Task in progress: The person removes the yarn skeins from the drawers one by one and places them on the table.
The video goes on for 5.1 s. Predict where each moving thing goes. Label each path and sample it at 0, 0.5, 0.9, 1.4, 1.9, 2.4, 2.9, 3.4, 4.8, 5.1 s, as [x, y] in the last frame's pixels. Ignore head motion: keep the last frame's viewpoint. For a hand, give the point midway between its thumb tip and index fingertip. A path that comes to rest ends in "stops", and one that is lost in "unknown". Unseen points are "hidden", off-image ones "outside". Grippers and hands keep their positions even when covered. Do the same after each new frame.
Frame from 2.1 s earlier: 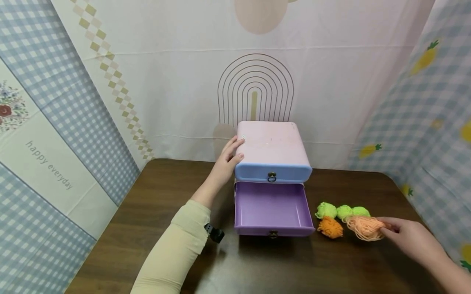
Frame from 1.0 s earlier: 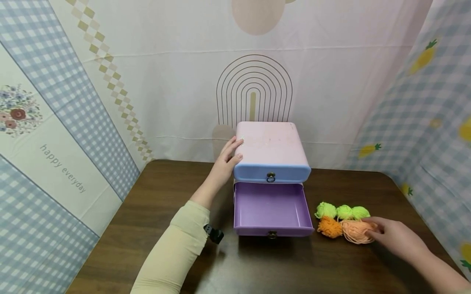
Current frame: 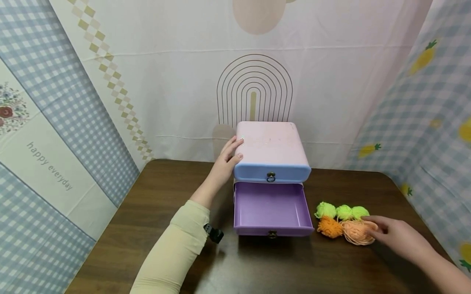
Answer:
right hand: [363, 224] [356, 225] [343, 229] [324, 237] [309, 244] [290, 248] [280, 249] [279, 250] [274, 242] [274, 241]

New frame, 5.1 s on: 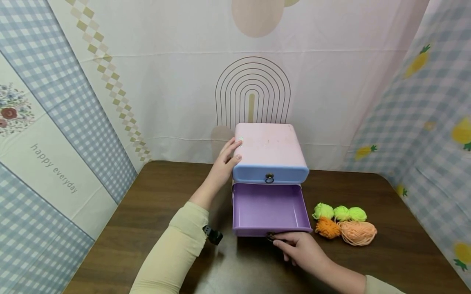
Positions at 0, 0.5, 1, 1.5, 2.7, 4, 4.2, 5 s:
purple drawer with ring pull: [271, 211] [270, 210] [270, 206] [269, 201] [267, 191] stops
right hand: [273, 242] [273, 239] [272, 230] [272, 221] [269, 200] [269, 203] [269, 205] [268, 209]

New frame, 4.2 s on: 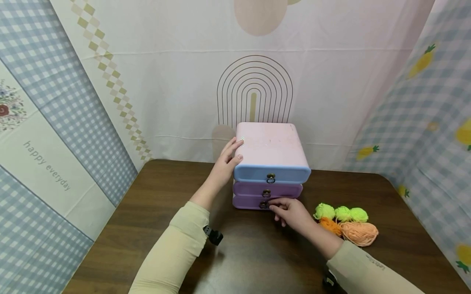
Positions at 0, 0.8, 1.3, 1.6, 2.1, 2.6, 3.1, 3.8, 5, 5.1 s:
purple drawer with ring pull: [263, 203] [263, 203] [263, 203] [263, 203] [263, 203] [264, 203] [263, 203] [264, 204] [266, 211] [266, 212]
right hand: [270, 205] [269, 209] [268, 210] [268, 210] [267, 210] [266, 209] [266, 208] [267, 210] [268, 226] [269, 228]

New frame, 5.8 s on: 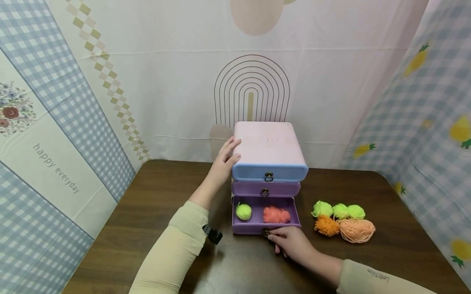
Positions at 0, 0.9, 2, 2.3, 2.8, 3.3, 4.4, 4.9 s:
right hand: [268, 236] [272, 240] [283, 222] [284, 218] stops

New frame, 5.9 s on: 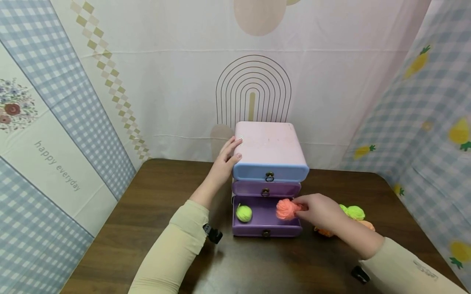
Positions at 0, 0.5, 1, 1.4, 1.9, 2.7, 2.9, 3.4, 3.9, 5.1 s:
coral pink yarn skein: [288, 210] [314, 224] [340, 241] [341, 244] [336, 243] [334, 244] stops
right hand: [294, 209] [319, 225] [344, 241] [347, 246] [341, 244] [338, 244] [341, 241] [340, 237] [324, 225] [258, 212]

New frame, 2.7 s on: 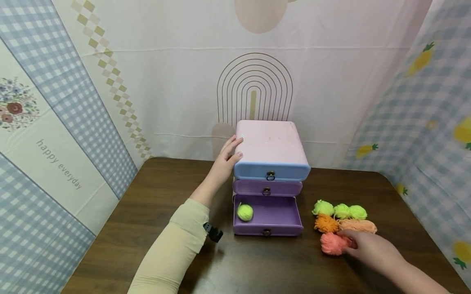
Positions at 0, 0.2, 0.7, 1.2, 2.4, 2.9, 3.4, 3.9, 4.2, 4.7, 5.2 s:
right hand: [340, 243] [342, 241] [342, 236] [325, 224] [259, 211] [249, 213] [247, 213] [246, 214] [246, 214] [247, 212] [254, 208]

